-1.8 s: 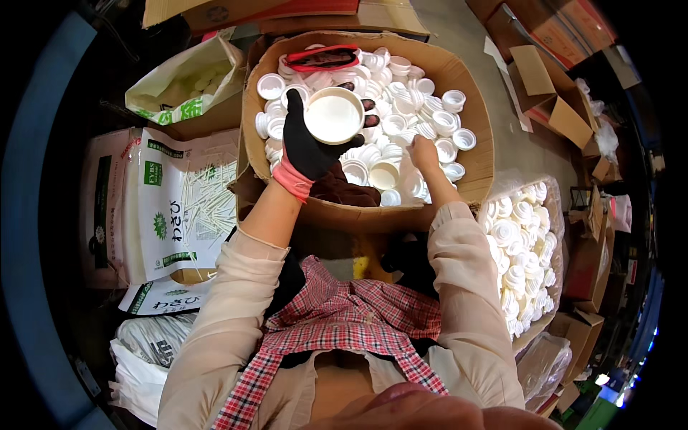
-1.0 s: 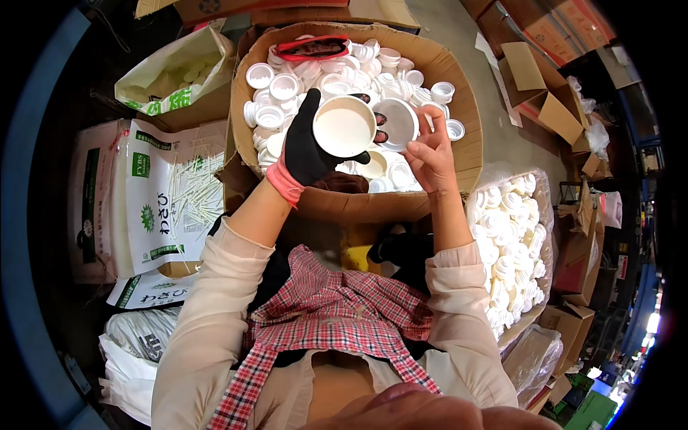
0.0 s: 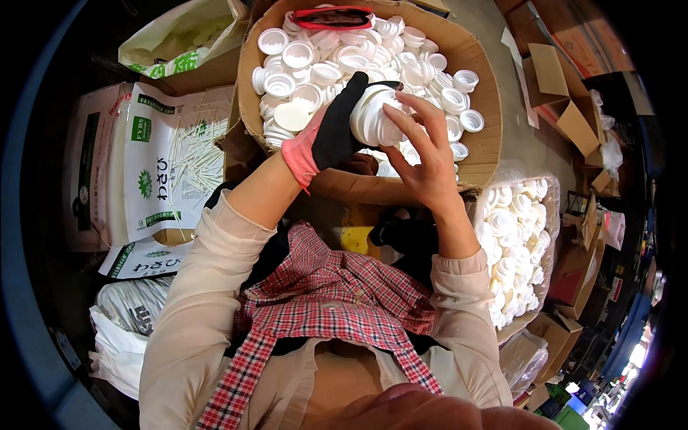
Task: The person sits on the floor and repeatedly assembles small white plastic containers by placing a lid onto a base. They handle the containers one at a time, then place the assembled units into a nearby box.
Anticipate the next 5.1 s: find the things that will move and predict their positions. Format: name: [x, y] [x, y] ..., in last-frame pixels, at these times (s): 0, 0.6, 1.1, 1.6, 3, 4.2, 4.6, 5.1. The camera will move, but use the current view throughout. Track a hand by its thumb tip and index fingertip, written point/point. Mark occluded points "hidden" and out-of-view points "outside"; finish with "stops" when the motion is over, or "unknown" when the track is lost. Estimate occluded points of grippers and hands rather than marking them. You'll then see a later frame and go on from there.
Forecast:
cream plastic container base: [367, 114] [378, 113] [372, 107] [504, 297] hidden hidden hidden hidden
white ridged plastic lid: [385, 118] [392, 116] [377, 105] [506, 298] hidden hidden hidden hidden
cream plastic container base: hidden hidden hidden hidden hidden [324, 76] [334, 75] [362, 94]
white ridged plastic lid: hidden hidden hidden hidden hidden [370, 106] [406, 100] [402, 112]
left hand: [359, 81]/[394, 91] [398, 128]/[403, 87] [362, 134]/[372, 110] [355, 106]/[370, 100] [337, 86]/[343, 83] [346, 99]/[339, 63] [356, 88]/[350, 54] [375, 115]/[379, 76]
right hand: [395, 147]/[388, 109] [409, 130]/[430, 86] [383, 107]/[384, 91] [507, 299]/[518, 295] [446, 181]/[446, 172] [389, 106]/[395, 109] [411, 130]/[427, 89] [390, 134]/[421, 92]

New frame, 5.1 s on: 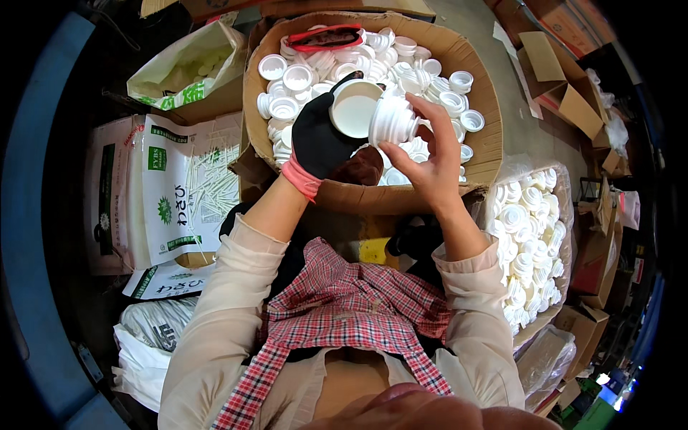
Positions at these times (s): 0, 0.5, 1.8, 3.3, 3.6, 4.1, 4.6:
cream plastic container base: [356, 109] [358, 117] [359, 122] [324, 106] [316, 101] [338, 101] [352, 111]
white ridged plastic lid: [393, 120] [373, 125] [362, 114] [326, 98] [319, 94] [345, 96] [352, 104]
brown cloth: [360, 169] [360, 169] [360, 169] [347, 162] [346, 161] [367, 137] [373, 143]
left hand: [371, 127]/[369, 90] [341, 107]/[370, 88] [361, 123]/[366, 99] [324, 110]/[324, 82] [314, 95]/[317, 86] [334, 106]/[348, 105] [340, 110]/[359, 105]
right hand: [385, 143]/[408, 99] [364, 152]/[392, 110] [402, 101]/[388, 89] [366, 160]/[370, 146] [364, 153]/[367, 151] [357, 133]/[368, 129] [378, 119]/[389, 118]

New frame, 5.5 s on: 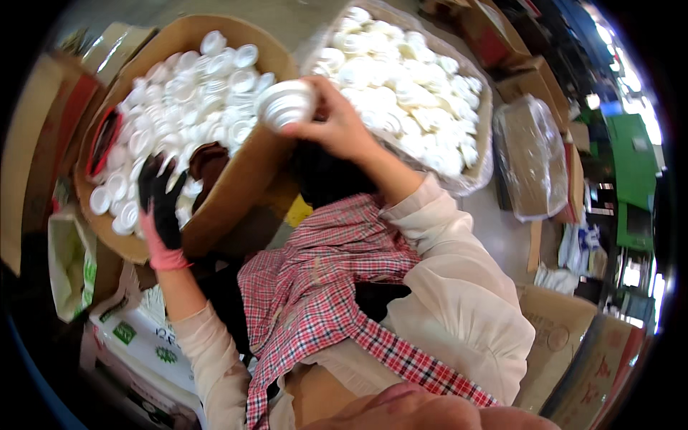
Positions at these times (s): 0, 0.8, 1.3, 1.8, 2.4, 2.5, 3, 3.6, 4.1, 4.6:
cream plastic container base: [285, 104] [476, 135] hidden hidden hidden hidden hidden hidden hidden hidden
white ridged plastic lid: [288, 109] [478, 133] hidden hidden hidden hidden hidden hidden hidden hidden
cream plastic container base: hidden hidden hidden hidden hidden hidden [102, 217] [123, 191] [117, 188] [129, 189]
white ridged plastic lid: hidden hidden hidden hidden hidden hidden hidden [145, 146] [158, 122] [146, 150]
left hand: [164, 182]/[161, 158] [155, 181]/[160, 171] [156, 189]/[159, 180] [108, 199]/[109, 188] [101, 220]/[105, 208] [100, 223]/[112, 205] [80, 237]/[88, 191] [91, 213]/[114, 162] [123, 191]/[113, 161] [145, 181]/[121, 174]
right hand: [292, 132]/[302, 88] [479, 129]/[489, 132] [466, 113]/[472, 108] [426, 67]/[426, 59] [177, 185]/[175, 181] [155, 186]/[151, 182] [165, 146]/[154, 135] [157, 152]/[138, 125] [167, 132]/[157, 101] [165, 168]/[134, 137]

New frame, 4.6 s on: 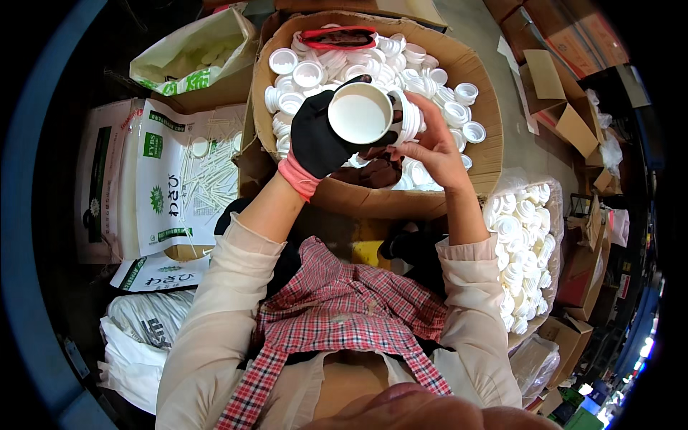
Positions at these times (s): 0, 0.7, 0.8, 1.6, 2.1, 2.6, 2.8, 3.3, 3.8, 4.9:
cream plastic container base: [360, 113] [362, 118] [361, 118] [379, 132] [372, 126] [532, 283] [522, 280] hidden hidden hidden
white ridged plastic lid: [405, 116] [378, 123] [378, 123] [388, 135] [377, 126] [533, 283] [524, 280] hidden hidden hidden
left hand: [377, 128]/[370, 97] [366, 117]/[372, 90] [352, 110]/[372, 88] [392, 149]/[391, 102] [369, 127]/[376, 101] [362, 121]/[374, 115] [357, 119]/[364, 113] [330, 96]/[338, 87] [264, 71]/[279, 62] [356, 130]/[349, 83]
right hand: [401, 145]/[408, 96] [364, 141]/[394, 107] [364, 141]/[393, 107] [426, 99]/[393, 103] [390, 141]/[390, 106] [526, 280]/[541, 283] [517, 279]/[532, 273] [530, 238]/[537, 229] [320, 148]/[312, 133] [382, 139]/[392, 123]

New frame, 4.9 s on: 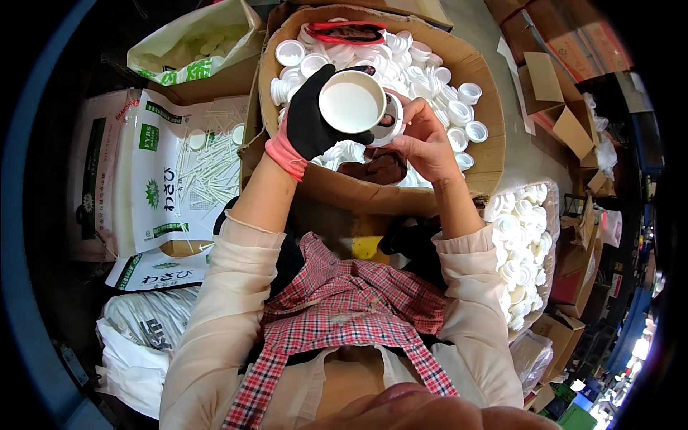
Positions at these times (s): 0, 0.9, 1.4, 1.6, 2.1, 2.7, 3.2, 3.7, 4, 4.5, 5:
cream plastic container base: [353, 102] [369, 119] [374, 114] [371, 117] [372, 118] [388, 128] [441, 146] [532, 254] hidden hidden hidden
white ridged plastic lid: [387, 119] [393, 163] [417, 127] [394, 122] [392, 123] [398, 131] [445, 147] [535, 254] hidden hidden hidden
left hand: [373, 126]/[367, 77] [362, 96]/[372, 93] [379, 100]/[388, 80] [377, 107]/[384, 83] [395, 140]/[389, 87] [407, 146]/[405, 92] [393, 119]/[402, 95] [378, 118]/[385, 105] [367, 105]/[372, 98] [174, 126]/[178, 124] [199, 146]/[195, 135]
right hand: [399, 136]/[408, 121] [407, 183]/[385, 154] [411, 163]/[431, 111] [393, 148]/[410, 104] [384, 150]/[406, 104] [443, 95]/[393, 101] [446, 165]/[463, 129] [537, 245]/[541, 253] [531, 243]/[535, 247] [433, 183]/[433, 166] [407, 170]/[409, 166]

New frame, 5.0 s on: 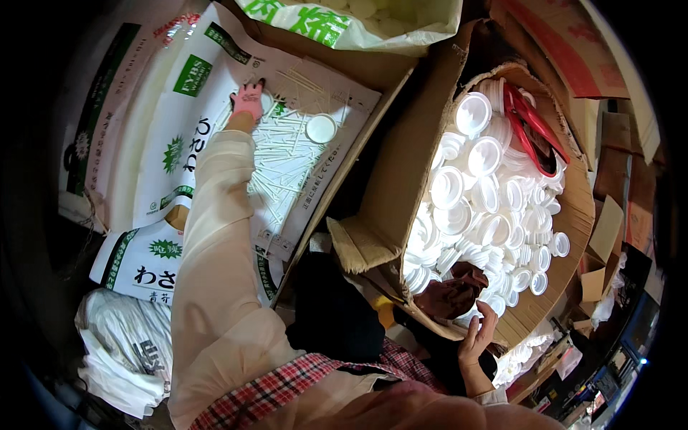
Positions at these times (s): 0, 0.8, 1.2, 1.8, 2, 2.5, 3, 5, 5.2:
cream plastic container base: [320, 129] [271, 143] [445, 254] [522, 308] [523, 306] [507, 330] hidden [532, 322] [536, 323]
brown cloth: [454, 292] [454, 292] [451, 265] [524, 302] [503, 319] [513, 323] [512, 313] [467, 347] [467, 347]
left hand: [257, 102]/[257, 85] [265, 128]/[260, 131] [447, 212]/[438, 178] [511, 296]/[546, 272] [532, 276]/[534, 278] [534, 284]/[533, 301] [506, 297]/[513, 295] [552, 316]/[551, 276] [548, 312]/[557, 284]
right hand: [478, 316]/[479, 304] [474, 312]/[476, 302] [461, 280]/[482, 255] [516, 317]/[530, 309] [488, 335]/[508, 335] [520, 326]/[535, 316] [509, 325]/[520, 319] [485, 260]/[491, 247] [502, 261]/[523, 247]

